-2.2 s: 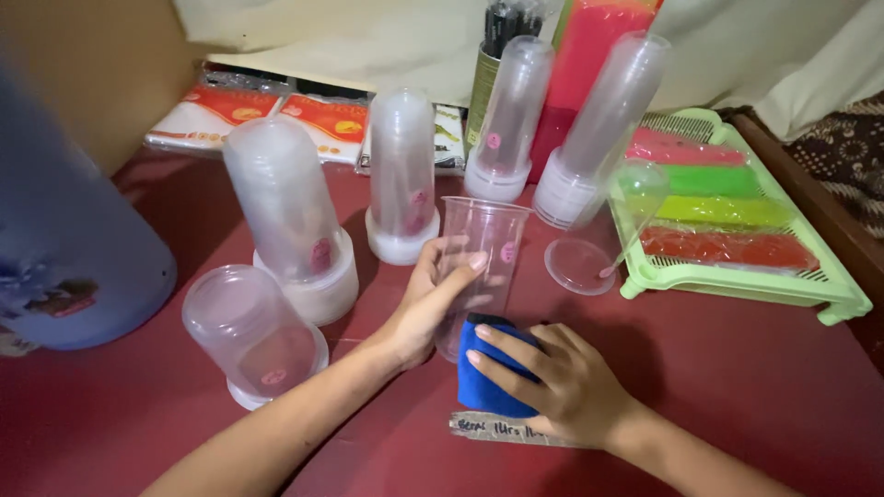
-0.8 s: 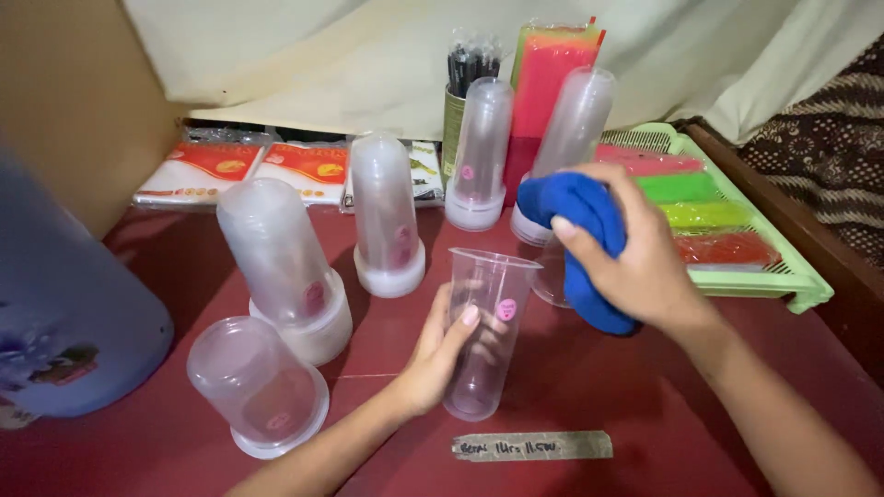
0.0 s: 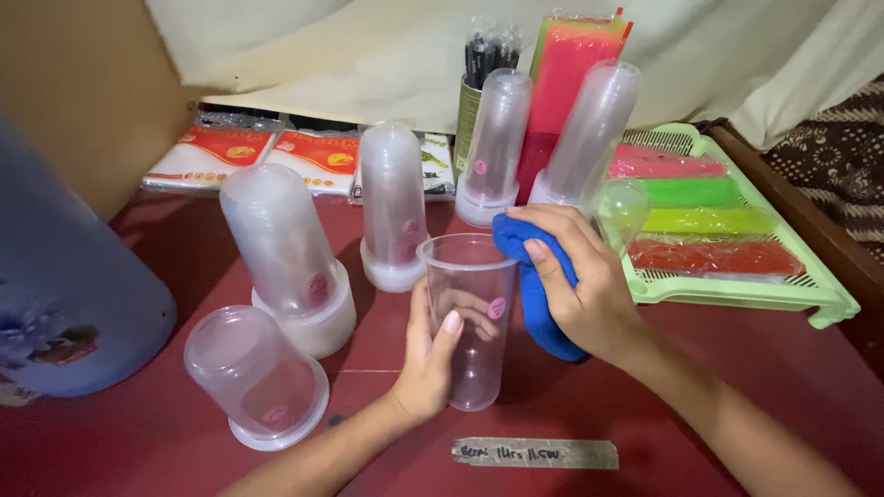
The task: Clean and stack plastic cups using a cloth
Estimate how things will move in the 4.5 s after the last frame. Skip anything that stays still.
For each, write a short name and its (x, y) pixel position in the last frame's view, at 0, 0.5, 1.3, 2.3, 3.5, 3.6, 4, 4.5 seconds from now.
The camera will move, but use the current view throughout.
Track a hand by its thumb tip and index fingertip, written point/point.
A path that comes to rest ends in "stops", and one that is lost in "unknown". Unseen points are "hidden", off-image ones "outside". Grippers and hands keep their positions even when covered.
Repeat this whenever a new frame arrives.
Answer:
clear plastic cup with pink sticker: (471, 320) (465, 314) (472, 308) (432, 291) (416, 267) (435, 282) (449, 304) (446, 297)
blue cloth: (541, 283) (541, 285) (537, 289) (473, 307) (529, 322) (553, 274) (589, 388) (529, 396)
left hand: (456, 314)/(458, 284) (450, 314)/(450, 280) (497, 332)/(469, 278) (386, 261)/(445, 289) (358, 237)/(422, 257) (374, 242)/(438, 261) (387, 274)/(469, 277) (391, 296)/(422, 251)
right hand: (535, 242)/(513, 216) (545, 252)/(522, 219) (536, 249)/(519, 214) (491, 358)/(453, 321) (535, 408)/(512, 321) (559, 299)/(535, 271) (522, 370)/(506, 360) (490, 330)/(468, 338)

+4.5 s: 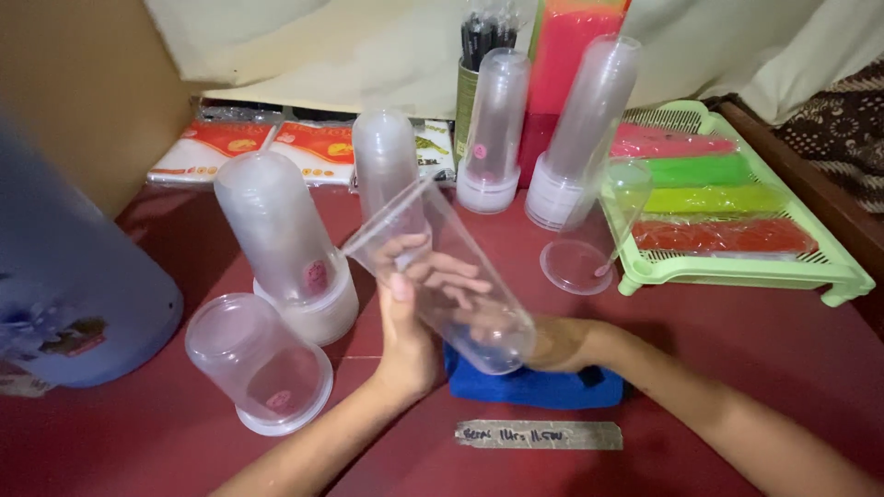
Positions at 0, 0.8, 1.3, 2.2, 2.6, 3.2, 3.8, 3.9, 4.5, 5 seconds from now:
clear plastic cup with pink sticker: (446, 280) (508, 253) (508, 255) (519, 198) (493, 192) (494, 211) (488, 211) (479, 214) (479, 236) (508, 221)
left hand: (390, 279)/(422, 235) (485, 289)/(471, 227) (482, 287)/(468, 229) (483, 300)/(487, 269) (473, 299)/(475, 269) (492, 299)/(406, 231) (486, 293)/(404, 225) (478, 288)/(405, 224) (440, 268)/(403, 219) (430, 257)/(466, 263)
right hand: (493, 314)/(472, 323) (547, 221)/(518, 216) (538, 199)/(475, 253) (517, 258)/(549, 201) (498, 290)/(511, 197) (557, 243)/(543, 172) (543, 259)/(536, 184) (524, 289)/(522, 198) (540, 306)/(516, 209) (583, 264)/(595, 163)

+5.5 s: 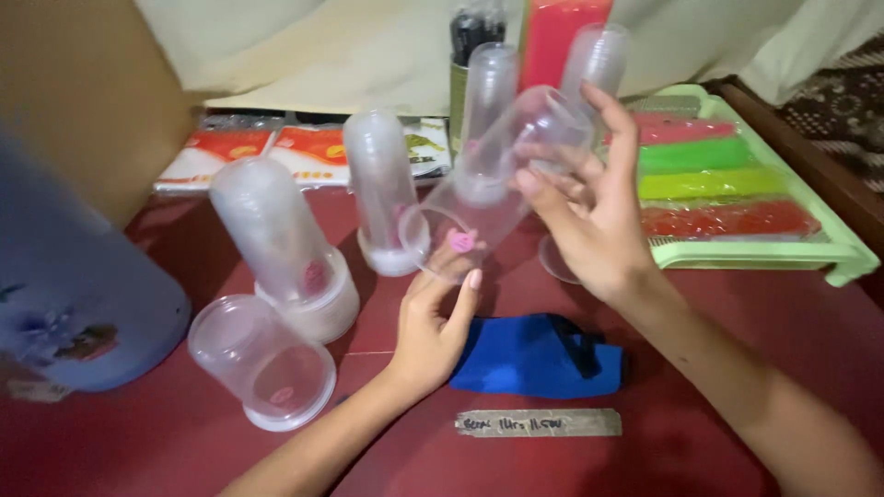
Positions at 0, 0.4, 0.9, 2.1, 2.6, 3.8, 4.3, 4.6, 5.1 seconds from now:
clear plastic cup with pink sticker: (497, 184) (474, 86) (365, 121) (372, 178) stops
clear plastic cup with pink sticker: (587, 232) (587, 232) (587, 232) (587, 232) (587, 232) (526, 228) (435, 266) (462, 303) (487, 330)
blue cloth: (536, 356) (536, 356) (536, 356) (536, 356) (536, 356) (536, 356) (536, 356) (549, 371) (572, 367)
left hand: (474, 275)/(487, 262) (478, 291)/(462, 257) (476, 295)/(461, 265) (451, 282)/(446, 274) (444, 279)/(440, 270) (521, 339)/(457, 237) (473, 304)/(418, 222) (420, 259)/(482, 267) (459, 278)/(514, 277)
right hand: (525, 177)/(584, 93) (482, 79)/outside (380, 113)/(374, 25) (387, 174)/(380, 108) (384, 173)/(379, 105) (581, 151)/(558, 175) (515, 250)/(497, 293) (523, 407)/(494, 340) (519, 346)/(519, 320)

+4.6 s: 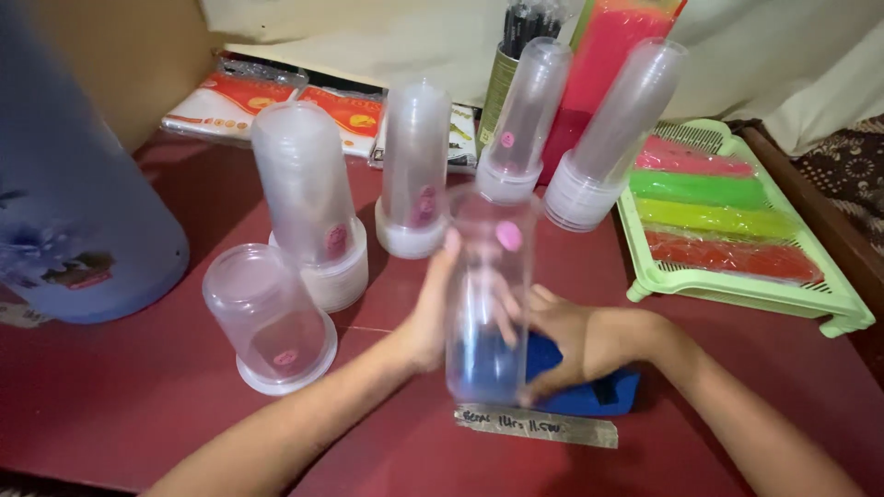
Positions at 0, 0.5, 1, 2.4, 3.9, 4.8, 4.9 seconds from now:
clear plastic cup with pink sticker: (490, 294) (510, 326) (493, 303) (494, 312) (491, 316) (497, 336) (494, 331)
blue cloth: (559, 376) (578, 375) (579, 259) (499, 384) (497, 435) (542, 312) (542, 302)
left hand: (450, 244)/(506, 262) (485, 269)/(536, 277) (472, 244)/(506, 256) (480, 246)/(520, 284) (480, 245)/(519, 286) (497, 260)/(525, 288) (491, 252)/(537, 279)
right hand: (531, 409)/(506, 337) (527, 347)/(530, 321) (569, 215)/(573, 214) (520, 434)/(461, 377) (519, 479)/(459, 428) (558, 354)/(514, 290) (558, 334)/(516, 280)

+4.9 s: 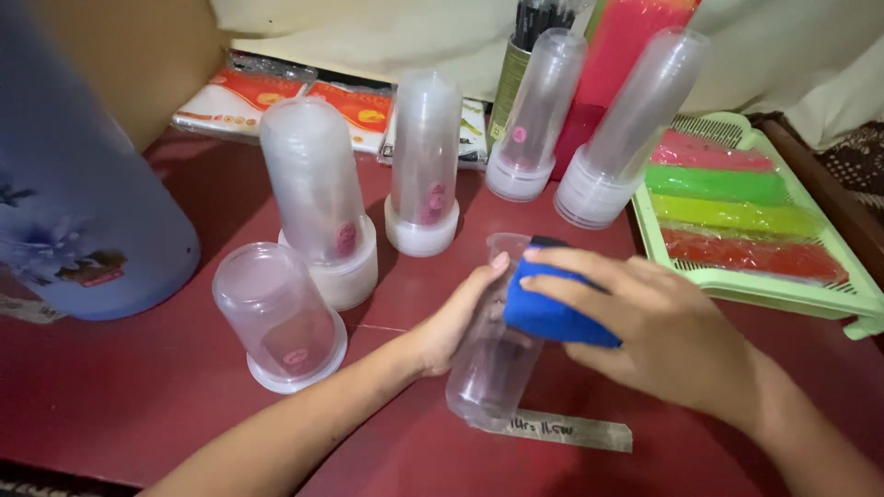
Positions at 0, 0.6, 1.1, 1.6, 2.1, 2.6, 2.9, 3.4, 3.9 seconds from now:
blue cloth: (555, 304) (537, 367) (512, 366) (567, 311) (537, 434) (518, 355) (535, 416) (504, 416) (546, 298)
left hand: (503, 251)/(550, 278) (485, 252)/(525, 275) (501, 254)/(522, 284) (492, 248)/(523, 299) (475, 240)/(529, 279) (463, 238)/(511, 287) (489, 246)/(537, 280) (468, 234)/(529, 309) (466, 243)/(516, 265)
right hand: (571, 336)/(529, 281) (541, 408)/(486, 352) (505, 422)/(477, 356) (561, 346)/(525, 289) (565, 476)/(490, 435) (522, 405)/(478, 347) (545, 458)/(483, 399) (524, 471)/(464, 410) (556, 344)/(518, 287)

